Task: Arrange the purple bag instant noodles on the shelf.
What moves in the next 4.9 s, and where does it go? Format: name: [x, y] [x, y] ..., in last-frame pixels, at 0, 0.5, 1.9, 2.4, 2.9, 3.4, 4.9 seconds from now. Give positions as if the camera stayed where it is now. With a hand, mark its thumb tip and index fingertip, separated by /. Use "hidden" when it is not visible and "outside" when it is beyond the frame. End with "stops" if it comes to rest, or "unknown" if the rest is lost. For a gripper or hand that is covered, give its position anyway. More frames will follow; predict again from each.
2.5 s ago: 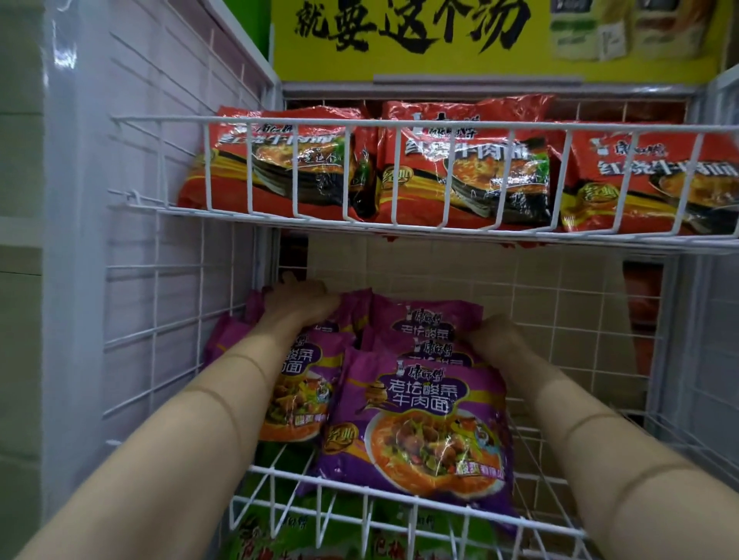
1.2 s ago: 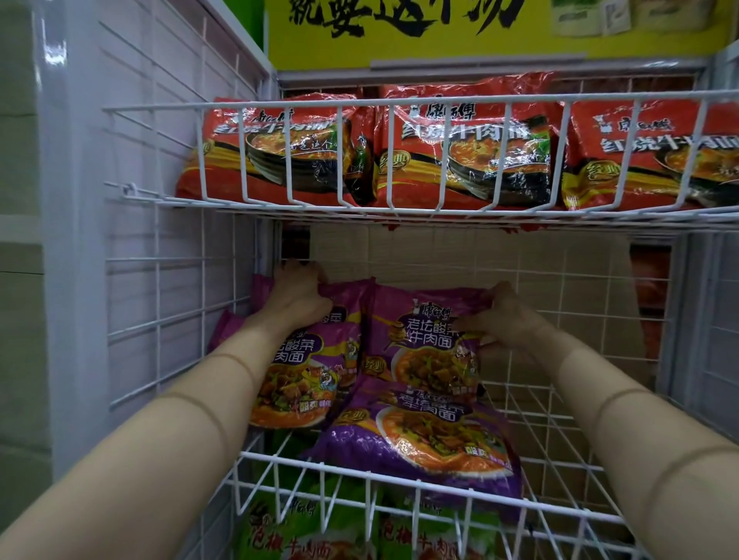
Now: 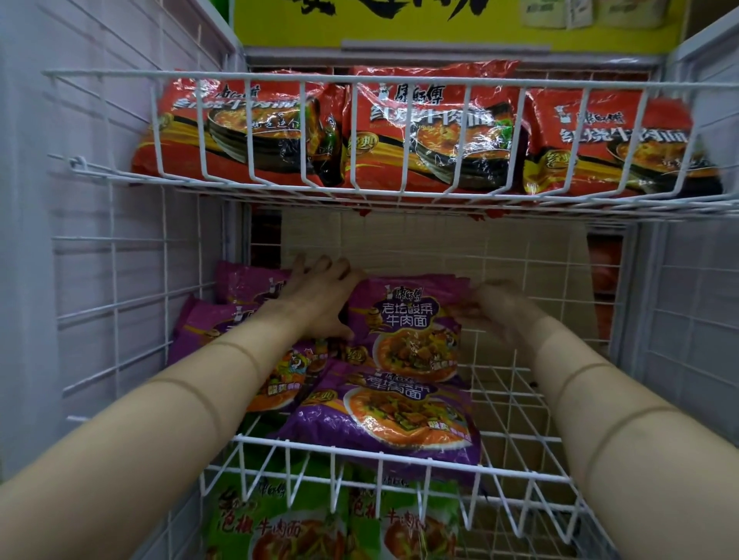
purple noodle bag: [248, 352] [258, 351] [274, 332] [272, 327] [259, 334] [266, 330] [260, 325]
left hand: [358, 334]/[369, 268] [298, 283]/[295, 279] [238, 277]/[240, 262] [219, 297]/[213, 254] [218, 305]/[222, 252] [211, 306]/[218, 267] [360, 361]/[344, 344]
right hand: [459, 297]/[451, 295] [412, 289]/[418, 287] [320, 317]/[331, 319] [331, 330]/[328, 320] [324, 365]/[327, 349] [333, 342]/[343, 343] [410, 363]/[426, 367]

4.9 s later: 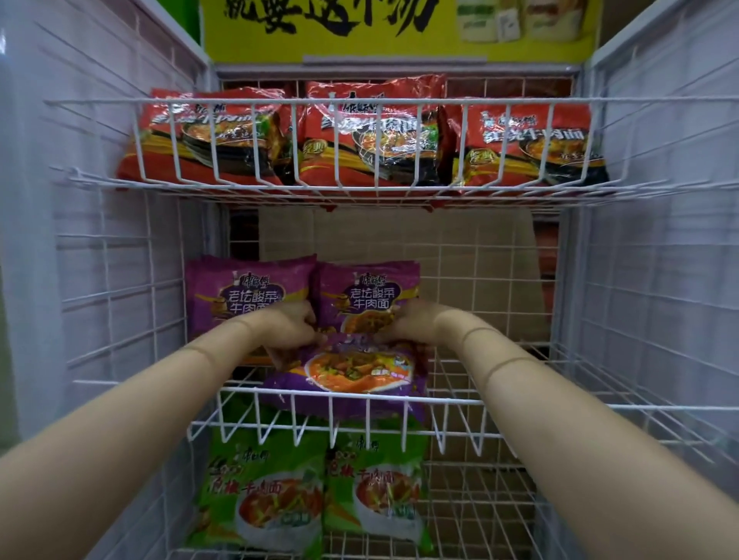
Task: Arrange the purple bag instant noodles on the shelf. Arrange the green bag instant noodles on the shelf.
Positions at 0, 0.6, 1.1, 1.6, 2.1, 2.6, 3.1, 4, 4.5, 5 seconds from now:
purple noodle bag: [350, 369] [374, 328] [367, 324] [370, 317] stops
green noodle bag: [263, 491] [263, 491] [263, 491] [263, 491] [263, 491] [263, 491] [263, 491] [278, 485] [286, 486] [289, 486]
left hand: [328, 337]/[315, 325] [337, 282]/[331, 261] [304, 267]/[306, 268] [311, 276]/[299, 267] [341, 266]/[335, 268] [310, 363]/[294, 399] [276, 490]/[285, 470] [257, 419]/[261, 401] [249, 414]/[244, 411] [250, 416]/[237, 403]
right hand: [369, 335]/[385, 339] [398, 278]/[410, 271] [424, 268]/[418, 288] [404, 293]/[412, 300] [371, 281]/[381, 274] [294, 380]/[295, 378] [168, 495]/[157, 497] [306, 445]/[332, 426] [305, 406]/[329, 388] [339, 402]/[342, 399]

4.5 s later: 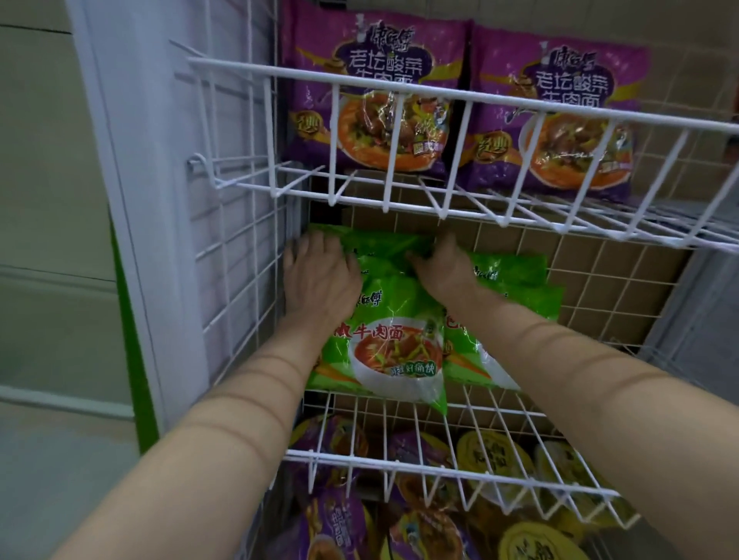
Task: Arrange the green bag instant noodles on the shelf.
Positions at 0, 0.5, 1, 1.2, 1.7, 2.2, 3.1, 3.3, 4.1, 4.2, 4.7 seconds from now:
green noodle bag: [381, 337] [384, 338] [385, 343] [386, 344] [385, 344] [388, 347] [378, 307] [372, 298] [358, 304] stops
green noodle bag: [379, 252] [382, 255] [383, 255] [385, 256] [382, 255] [389, 257] [396, 243] [385, 242] stops
green noodle bag: [497, 341] [497, 341] [497, 341] [497, 341] [497, 341] [497, 341] [497, 341] [497, 341] [497, 341] [497, 341] [495, 388]
green noodle bag: [506, 271] [506, 271] [506, 271] [506, 271] [506, 271] [506, 271] [506, 271] [484, 274] [498, 290] [501, 291] [494, 250]
left hand: [343, 253]/[331, 252] [343, 255]/[322, 242] [329, 258]/[335, 258] [321, 264]/[340, 259] [322, 261]/[339, 255] [352, 253]/[350, 252] [371, 258]/[361, 248] [348, 259]/[337, 243] [477, 289]/[454, 259] [474, 298]/[456, 256] [478, 325]/[479, 296]
right hand: [408, 253]/[432, 238] [447, 254]/[442, 254] [422, 258]/[434, 266] [432, 259]/[430, 267] [413, 251]/[419, 258] [414, 267]/[428, 274] [419, 275]/[423, 253] [496, 255]/[492, 247] [530, 286]/[521, 281] [531, 294]/[520, 287] [521, 348]/[528, 343]

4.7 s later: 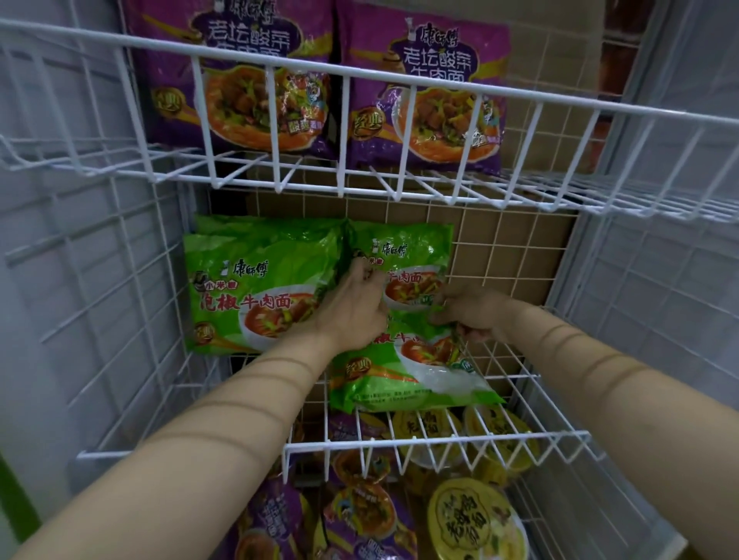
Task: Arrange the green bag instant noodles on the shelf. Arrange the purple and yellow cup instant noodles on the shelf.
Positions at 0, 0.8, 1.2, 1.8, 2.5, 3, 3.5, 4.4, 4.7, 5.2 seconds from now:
green noodle bag: [406, 360] [399, 280] [398, 281] [404, 284] stops
purple noodle cup: [268, 525] [268, 525] [268, 525] [268, 525] [268, 525] [274, 542] [261, 535] [240, 542] [211, 548] [211, 548]
left hand: [386, 302]/[389, 274] [374, 316]/[400, 283] [382, 324]/[402, 283] [371, 294]/[368, 291] outside [264, 500]/[235, 468] [246, 534]/[210, 518] [229, 546]/[214, 544] [295, 473]/[279, 435] [305, 473]/[297, 437]
right hand: [431, 320]/[435, 314] [454, 259]/[448, 261] [456, 297]/[463, 264] [398, 311]/[390, 298] [147, 544]/[120, 538] [308, 484]/[298, 497] [293, 491]/[282, 501] [301, 502]/[300, 498] [353, 477]/[339, 482] [357, 463]/[352, 461]

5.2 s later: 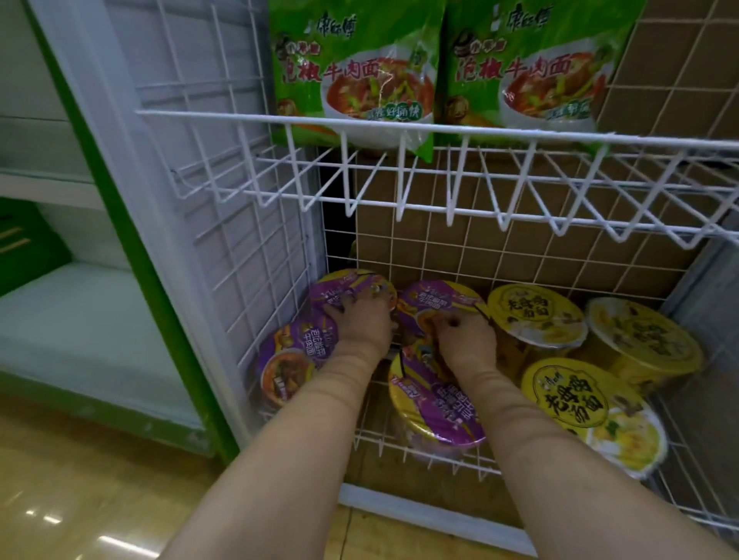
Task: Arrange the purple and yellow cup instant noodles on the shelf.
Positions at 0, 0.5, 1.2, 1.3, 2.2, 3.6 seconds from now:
purple noodle cup: [292, 360] [292, 360] [292, 360] [292, 360] [292, 360] [332, 381]
left hand: [385, 321]/[381, 290] [375, 331]/[359, 290] [419, 330]/[435, 310] [421, 328]/[432, 308] [422, 335]/[423, 305] [392, 368]/[376, 318]
right hand: [442, 315]/[436, 316] [475, 319]/[473, 319] [484, 335]/[485, 330] [483, 334]/[472, 320] [461, 339]/[447, 327] [437, 341]/[446, 329]

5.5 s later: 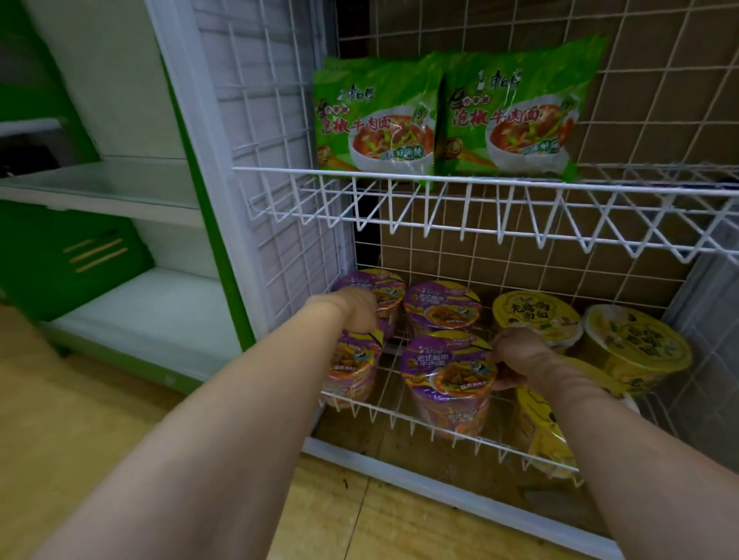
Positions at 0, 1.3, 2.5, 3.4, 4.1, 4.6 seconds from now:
purple noodle cup: [448, 369] [477, 353] [477, 353] [477, 353] [477, 353] [439, 367]
yellow noodle cup: [566, 410] [566, 410] [566, 410] [572, 401] [530, 388] [518, 390]
left hand: [366, 322]/[362, 310] [538, 345]/[551, 327] [529, 338]/[534, 328] [510, 337]/[527, 319] [484, 342]/[494, 339] [390, 325]/[397, 309]
right hand: [488, 357]/[485, 350] [622, 370]/[617, 380] [635, 366]/[632, 370] [586, 371]/[591, 383] [586, 377]/[574, 367] [440, 334]/[456, 337]

